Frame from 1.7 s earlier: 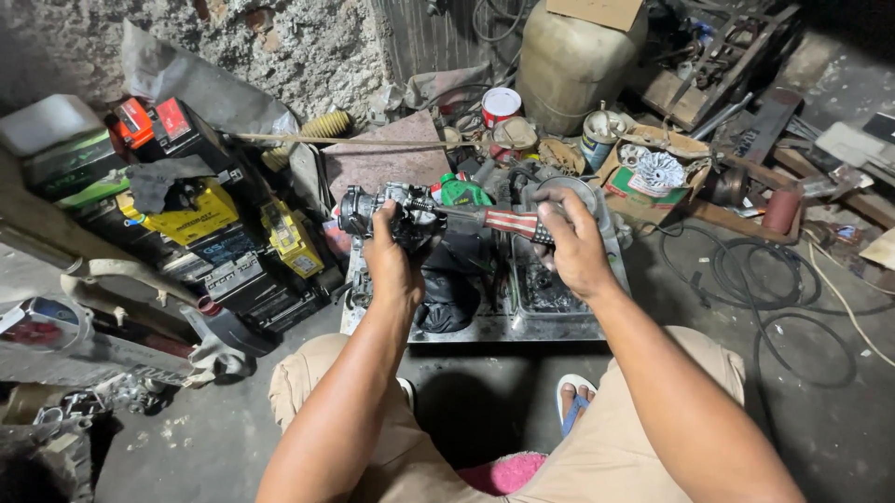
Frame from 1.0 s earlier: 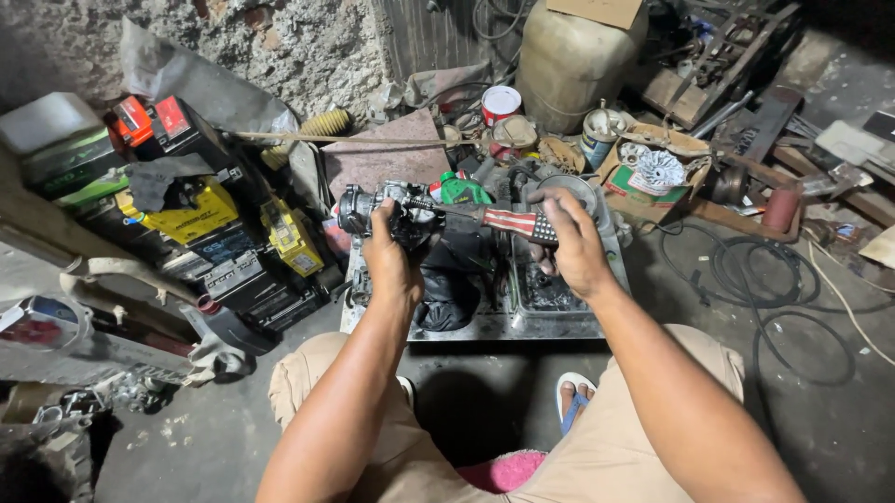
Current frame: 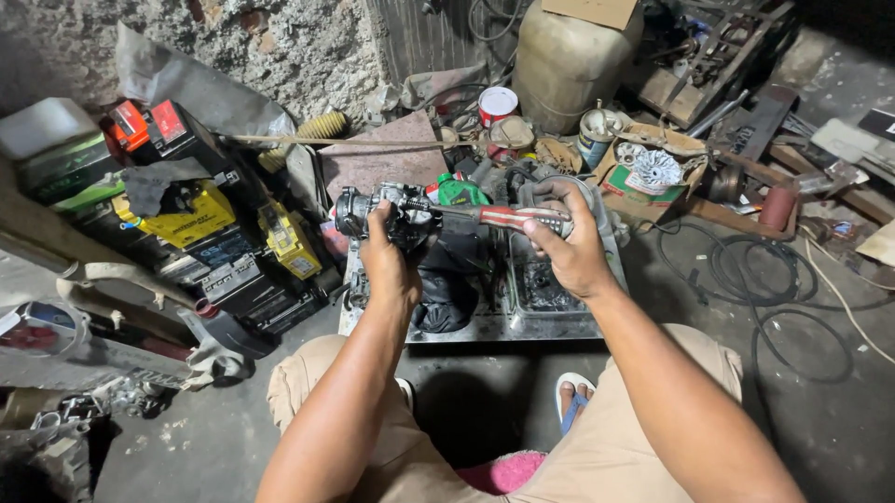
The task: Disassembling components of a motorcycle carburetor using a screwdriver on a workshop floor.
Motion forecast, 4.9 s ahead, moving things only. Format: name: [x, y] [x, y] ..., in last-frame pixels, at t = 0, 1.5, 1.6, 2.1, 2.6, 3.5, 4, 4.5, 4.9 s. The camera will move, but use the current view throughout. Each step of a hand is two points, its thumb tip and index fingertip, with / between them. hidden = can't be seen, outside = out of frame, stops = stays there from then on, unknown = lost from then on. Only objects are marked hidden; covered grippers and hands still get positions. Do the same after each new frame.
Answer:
right hand: [529, 219]/[537, 193] [539, 208]/[535, 198] [542, 206]/[533, 198] [535, 210]/[534, 195] [534, 211]/[539, 194] [542, 204]/[535, 196] [533, 213]/[538, 192] stops

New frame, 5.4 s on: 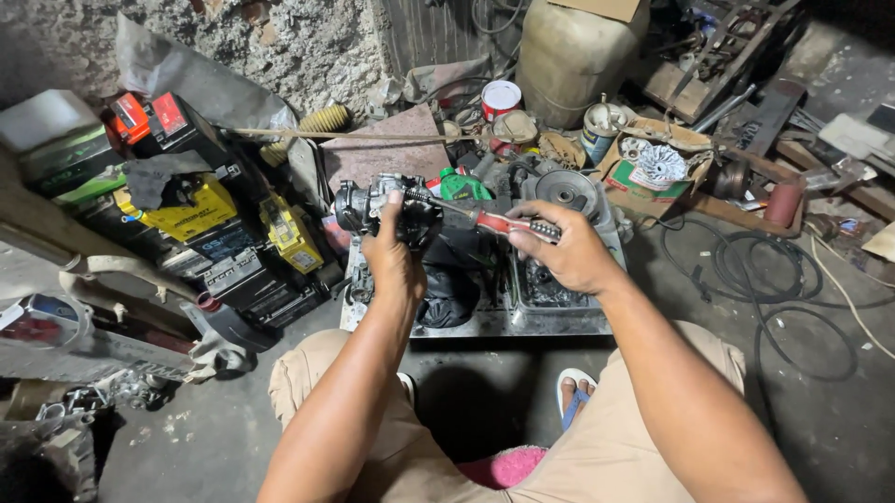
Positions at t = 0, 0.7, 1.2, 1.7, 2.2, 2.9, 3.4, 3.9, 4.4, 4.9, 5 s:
metal motorcycle carburetor: [387, 205] [385, 208] [399, 212] [406, 212] [407, 208] [395, 202] [399, 203] [395, 196] stops
screwdriver with stars-and-stripes handle: [496, 224] [500, 221] [471, 203] [530, 184] [537, 243] [500, 218] [500, 224] [506, 234] stops
left hand: [395, 192]/[401, 206] [399, 194]/[401, 212] [435, 199]/[409, 214] [423, 193]/[417, 213] [394, 192]/[416, 202] [377, 184]/[403, 187] [375, 183]/[404, 186] [407, 196]/[403, 198] stops
right hand: [513, 238]/[513, 214] [513, 234]/[507, 213] [455, 221]/[462, 212] [519, 209]/[526, 209] [538, 262]/[549, 253] [499, 236]/[497, 200] [498, 240]/[495, 207] [523, 229]/[508, 213] [519, 236]/[501, 214] [504, 250]/[494, 219] [510, 249]/[496, 215]

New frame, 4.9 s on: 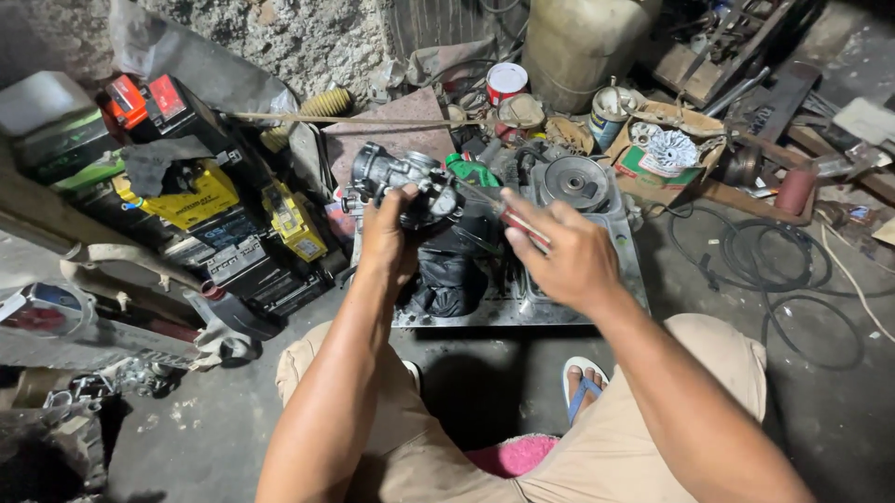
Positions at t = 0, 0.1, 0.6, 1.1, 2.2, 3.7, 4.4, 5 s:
metal motorcycle carburetor: [406, 177] [408, 179] [402, 163] [401, 156] [398, 190] [385, 187] stops
screwdriver with stars-and-stripes handle: [513, 218] [513, 217] [503, 230] [498, 233] [468, 240] [483, 217] stops
left hand: [418, 183]/[416, 187] [418, 183]/[416, 187] [384, 165]/[401, 169] [391, 178]/[394, 176] [369, 168]/[400, 172] [344, 175]/[374, 173] [346, 183]/[375, 174] [339, 184]/[375, 171]
right hand: [516, 235]/[506, 202] [522, 234]/[508, 199] [511, 234]/[490, 197] [505, 231]/[488, 197] [477, 263]/[461, 227] [502, 221]/[505, 211] [519, 211]/[507, 207] [531, 206]/[518, 202]

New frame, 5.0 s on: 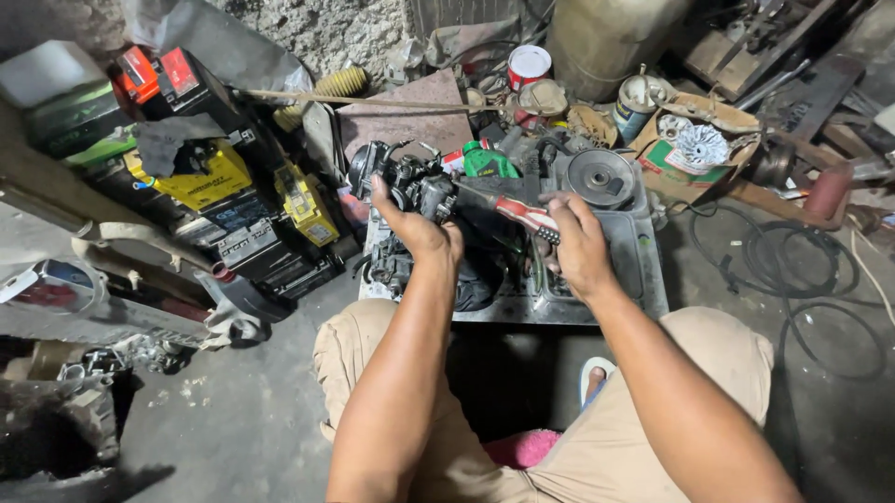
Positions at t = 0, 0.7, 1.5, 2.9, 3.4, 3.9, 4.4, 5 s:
right hand: [558, 201]/[543, 197] [558, 204]/[541, 200] [539, 217]/[547, 195] [544, 217]/[535, 203] [539, 220]/[540, 202] [549, 213]/[535, 207] [528, 227]/[545, 199] [528, 226]/[539, 207]

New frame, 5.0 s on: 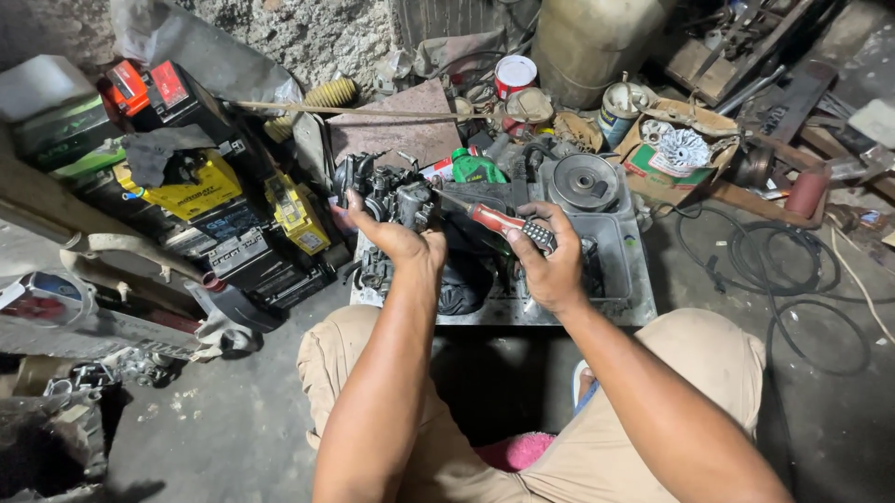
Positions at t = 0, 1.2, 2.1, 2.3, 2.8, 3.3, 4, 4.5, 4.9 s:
metal motorcycle carburetor: [386, 193] [384, 195] [383, 195] [385, 195] [417, 189] [413, 186] stops
left hand: [336, 188]/[370, 170] [339, 188]/[373, 172] [336, 186]/[371, 170] [341, 186]/[375, 170] [376, 171]/[412, 168] [371, 182]/[402, 171] [363, 184]/[391, 167] [367, 183]/[395, 166] [370, 186]/[398, 169]
right hand: [512, 231]/[522, 213] [518, 227]/[525, 212] [524, 222]/[530, 208] [525, 219]/[530, 208] [497, 219]/[494, 209] [552, 206]/[502, 207] [499, 274]/[499, 259] [491, 271]/[488, 259] [495, 263]/[502, 264]

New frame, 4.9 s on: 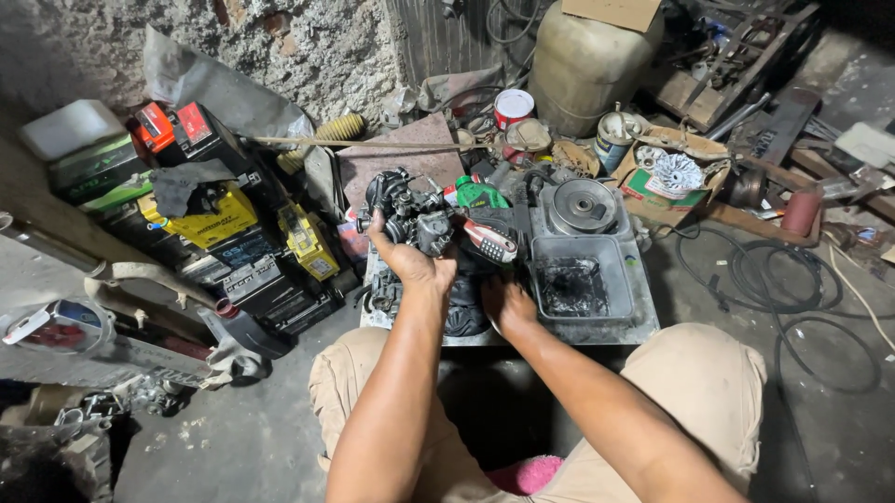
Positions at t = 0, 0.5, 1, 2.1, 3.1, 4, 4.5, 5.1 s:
screwdriver with stars-and-stripes handle: [481, 238] [481, 239] [491, 241] [526, 202] [498, 245] [488, 253] [487, 254] [483, 263]
left hand: [377, 212]/[403, 195] [377, 209]/[404, 194] [383, 203]/[411, 191] [379, 206]/[409, 195] [387, 190]/[412, 188] [388, 195]/[409, 194] [386, 195]/[409, 195] [401, 202]/[414, 207]
right hand: [498, 285]/[506, 286] [505, 294]/[513, 285] [547, 262]/[546, 234] [540, 220]/[538, 210] [509, 264]/[511, 241] [511, 256]/[500, 255] [509, 260]/[499, 254] [501, 273]/[486, 265]

